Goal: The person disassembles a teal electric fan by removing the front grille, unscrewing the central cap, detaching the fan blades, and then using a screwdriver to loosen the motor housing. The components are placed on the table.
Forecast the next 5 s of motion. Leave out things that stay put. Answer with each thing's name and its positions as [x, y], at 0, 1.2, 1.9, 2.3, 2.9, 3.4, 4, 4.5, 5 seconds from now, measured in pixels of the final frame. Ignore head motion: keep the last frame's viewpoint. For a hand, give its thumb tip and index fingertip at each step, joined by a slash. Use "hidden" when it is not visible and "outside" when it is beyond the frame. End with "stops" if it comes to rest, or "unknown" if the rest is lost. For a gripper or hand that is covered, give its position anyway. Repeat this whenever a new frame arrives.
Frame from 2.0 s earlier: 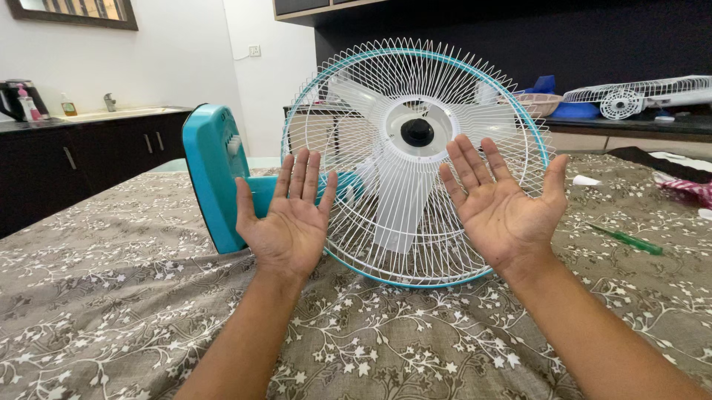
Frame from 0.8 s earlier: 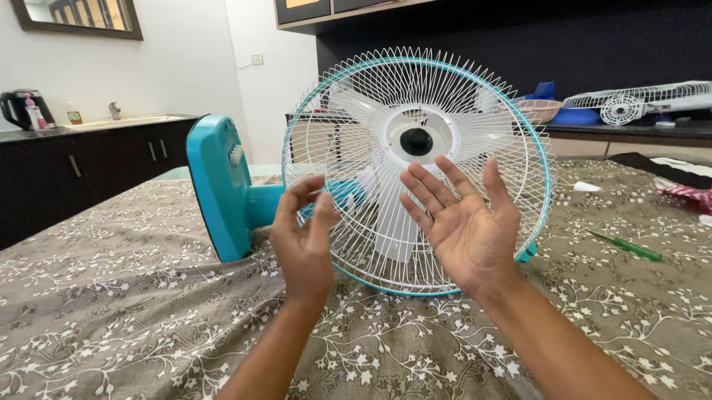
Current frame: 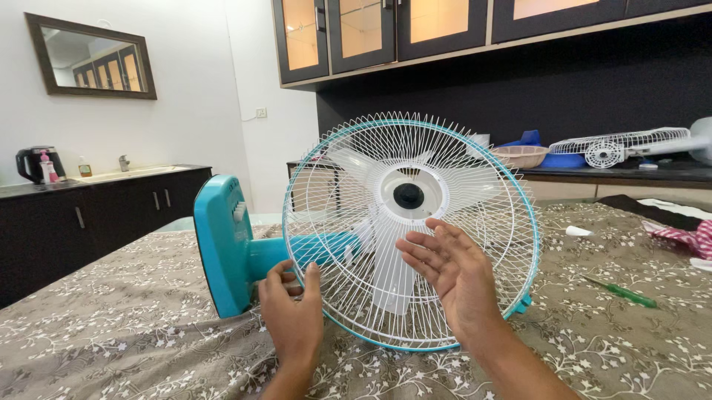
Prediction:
front wire grille with teal rim: [409, 228] [395, 201] [370, 204] [371, 203] [381, 187] [423, 175] [577, 134] [626, 139] [605, 208]
left hand: [314, 267]/[293, 268] [282, 249]/[268, 245] [215, 249]/[251, 235] [222, 251]/[254, 238] [232, 229]/[261, 221] [265, 219]/[297, 231] [328, 277]/[318, 253] [319, 285]/[314, 255] [327, 280]/[320, 256]
right hand: [442, 229]/[428, 224] [495, 223]/[543, 215] [506, 206]/[493, 219] [508, 209]/[496, 222] [525, 196]/[509, 217] [581, 178]/[577, 214] [655, 216]/[680, 241] [606, 254]/[650, 254] [622, 278]/[657, 267]

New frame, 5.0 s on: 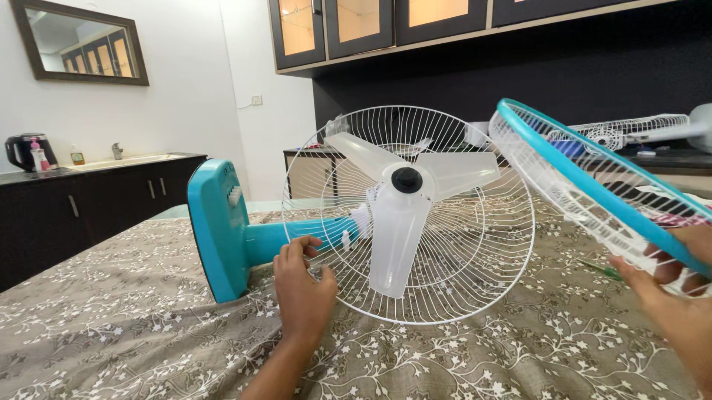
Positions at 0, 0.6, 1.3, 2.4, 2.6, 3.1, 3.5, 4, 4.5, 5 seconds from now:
front wire grille with teal rim: [601, 194] [648, 247] [646, 252] stops
green screwdriver: [603, 270] [603, 270] hidden [559, 296] [546, 290] [540, 287] [534, 285] [526, 282] stops
left hand: [323, 270]/[316, 246] [316, 277]/[315, 248] [323, 269]/[318, 247] [322, 270]/[317, 248] [321, 270]/[317, 248] [321, 272]/[318, 249] [318, 273]/[312, 246] [298, 254]/[298, 251] [297, 251]/[269, 245] [380, 271]/[358, 230]
right hand: [617, 264]/[651, 252] [641, 297]/[659, 262] [538, 276]/[551, 271] [531, 271]/[530, 267] [525, 263]/[513, 256] [531, 234]/[513, 255] [500, 262]/[501, 273] [497, 268]/[502, 279] [526, 217]/[545, 221] [508, 239]/[512, 214]

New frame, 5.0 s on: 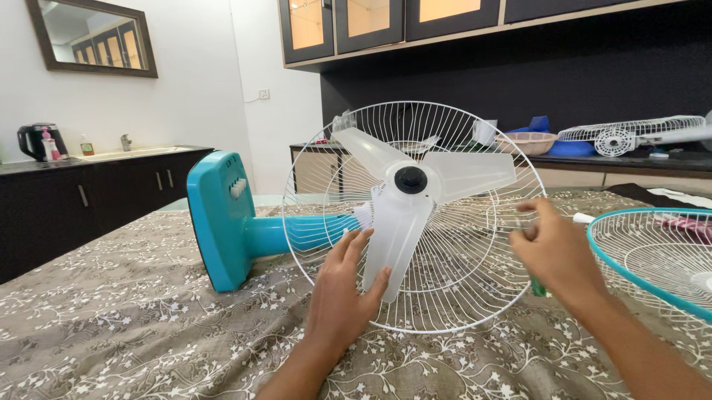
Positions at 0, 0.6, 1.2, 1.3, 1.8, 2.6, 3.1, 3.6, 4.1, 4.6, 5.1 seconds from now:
green screwdriver: [538, 286] [564, 345] stops
left hand: [386, 270]/[365, 228] [398, 286]/[372, 250] [398, 296]/[368, 248] [396, 296]/[367, 248] [374, 285]/[361, 251] [373, 284]/[361, 250] [378, 290]/[361, 257] [376, 289]/[361, 254] [376, 289]/[360, 255] [370, 284]/[357, 249] [370, 280]/[357, 248]
right hand: [518, 241]/[522, 216] [557, 273]/[567, 274] [398, 197]/[415, 166] [393, 193]/[414, 170] [394, 189]/[413, 177] [396, 189]/[415, 178] [392, 182]/[406, 175] [393, 183]/[408, 174] [394, 184]/[408, 177] [396, 184]/[410, 173] [393, 175]/[410, 172]

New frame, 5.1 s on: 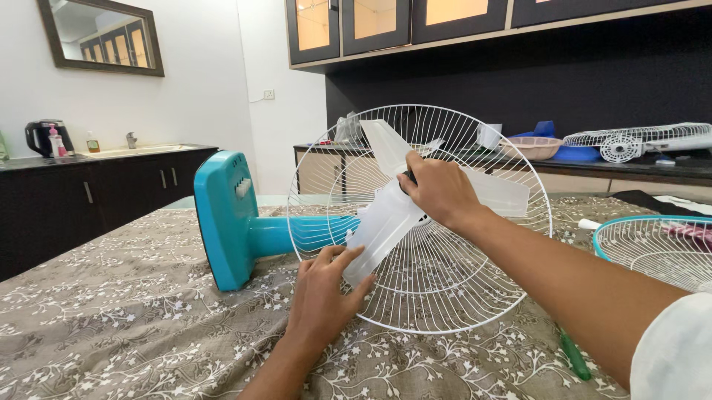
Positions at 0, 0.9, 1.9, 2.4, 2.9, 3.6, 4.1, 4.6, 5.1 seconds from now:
left hand: [372, 281]/[360, 249] [353, 265]/[350, 241] [374, 281]/[359, 252] [346, 262]/[344, 238] stops
right hand: [397, 176]/[414, 173] [401, 191]/[423, 176] [398, 181]/[426, 181] [404, 190]/[421, 167] [406, 194]/[413, 175] [401, 188]/[417, 177] [417, 193]/[399, 174] [410, 194]/[406, 170] [417, 193]/[400, 169]

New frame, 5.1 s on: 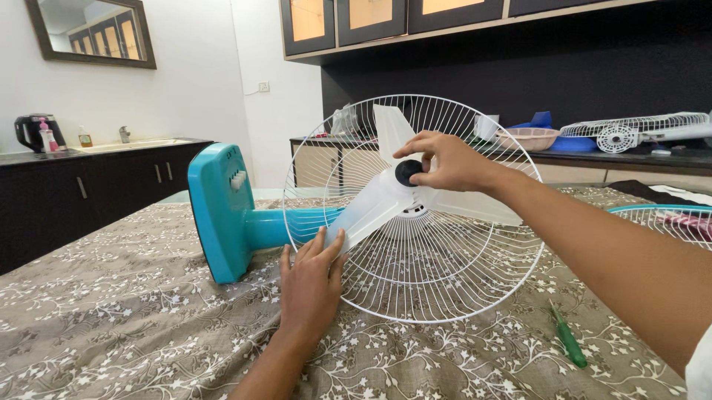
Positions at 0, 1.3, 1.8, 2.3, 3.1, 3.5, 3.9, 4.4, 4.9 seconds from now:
right hand: [414, 185]/[398, 161] [416, 182]/[397, 170] [399, 178]/[407, 156] [412, 179]/[409, 161] [411, 179]/[410, 160] [421, 180]/[406, 153] [413, 178]/[413, 161] [422, 180]/[406, 156] [407, 179]/[409, 162]

